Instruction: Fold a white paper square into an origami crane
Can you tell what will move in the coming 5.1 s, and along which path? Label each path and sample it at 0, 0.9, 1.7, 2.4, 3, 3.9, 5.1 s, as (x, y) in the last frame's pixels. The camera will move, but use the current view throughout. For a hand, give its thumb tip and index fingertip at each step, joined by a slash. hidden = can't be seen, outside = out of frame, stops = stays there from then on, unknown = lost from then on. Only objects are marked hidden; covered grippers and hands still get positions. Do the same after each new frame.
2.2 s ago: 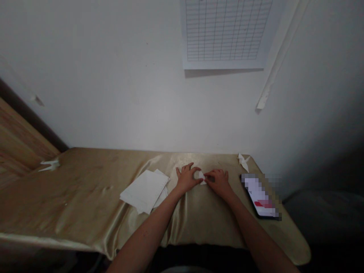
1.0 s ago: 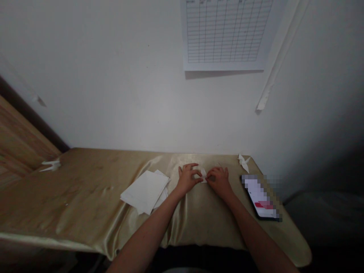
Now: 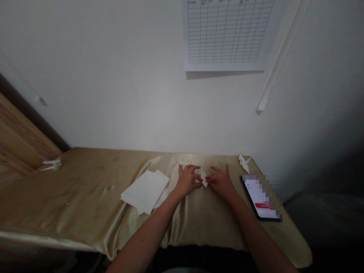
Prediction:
right hand: (210, 181)/(205, 183) (211, 180)/(205, 183) (210, 181)/(207, 182) (208, 183)/(207, 182) (208, 182)/(207, 181) (208, 181)/(208, 181) (209, 180)/(207, 173)

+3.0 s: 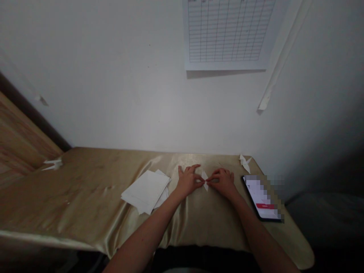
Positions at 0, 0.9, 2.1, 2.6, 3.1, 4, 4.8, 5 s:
partly folded white paper crane: (205, 180) (204, 180) (206, 177) (211, 172) (205, 175) (205, 180) stops
left hand: (203, 184)/(204, 182) (203, 184)/(203, 183) (204, 185)/(205, 182) (200, 179)/(201, 175) (200, 178)/(200, 174) (203, 182)/(202, 175) (202, 182)/(202, 176) (203, 182)/(202, 178)
right hand: (208, 182)/(208, 181) (208, 181)/(208, 180) (209, 180)/(208, 173) (215, 175)/(213, 171) (209, 179)/(209, 177) stops

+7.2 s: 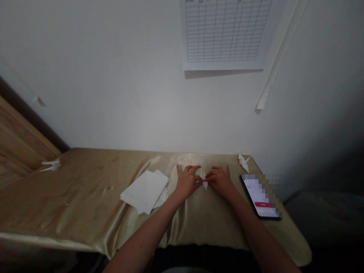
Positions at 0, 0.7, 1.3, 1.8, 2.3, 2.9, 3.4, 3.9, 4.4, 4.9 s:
left hand: (202, 184)/(203, 182) (203, 183)/(201, 183) (203, 184)/(203, 183) (204, 184)/(204, 183) (201, 184)/(200, 183) (202, 183)/(203, 181) (202, 183)/(203, 181) (202, 186)/(202, 181) (202, 184)/(202, 181) (201, 183)/(201, 174)
right hand: (210, 181)/(204, 182) (207, 181)/(208, 182) (207, 181)/(207, 181) (208, 181)/(206, 181) (207, 181)/(208, 181) (207, 181)/(207, 180) (207, 181)/(208, 181) (207, 185)/(208, 181) (207, 182)/(208, 181) (207, 181)/(207, 175)

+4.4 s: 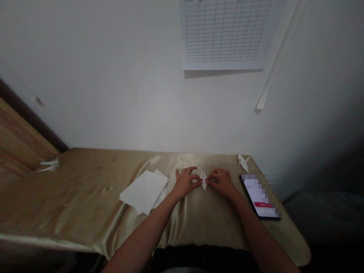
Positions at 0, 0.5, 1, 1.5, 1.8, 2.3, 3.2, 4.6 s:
left hand: (201, 184)/(201, 181) (201, 183)/(200, 174) (200, 177)/(200, 173) (203, 175)/(203, 172) stops
right hand: (207, 182)/(207, 181) (207, 181)/(206, 175) (207, 178)/(206, 174) (207, 172)/(205, 171) (206, 172)/(205, 171) (205, 175)/(204, 174) (205, 177)/(205, 177) (207, 175)/(207, 176)

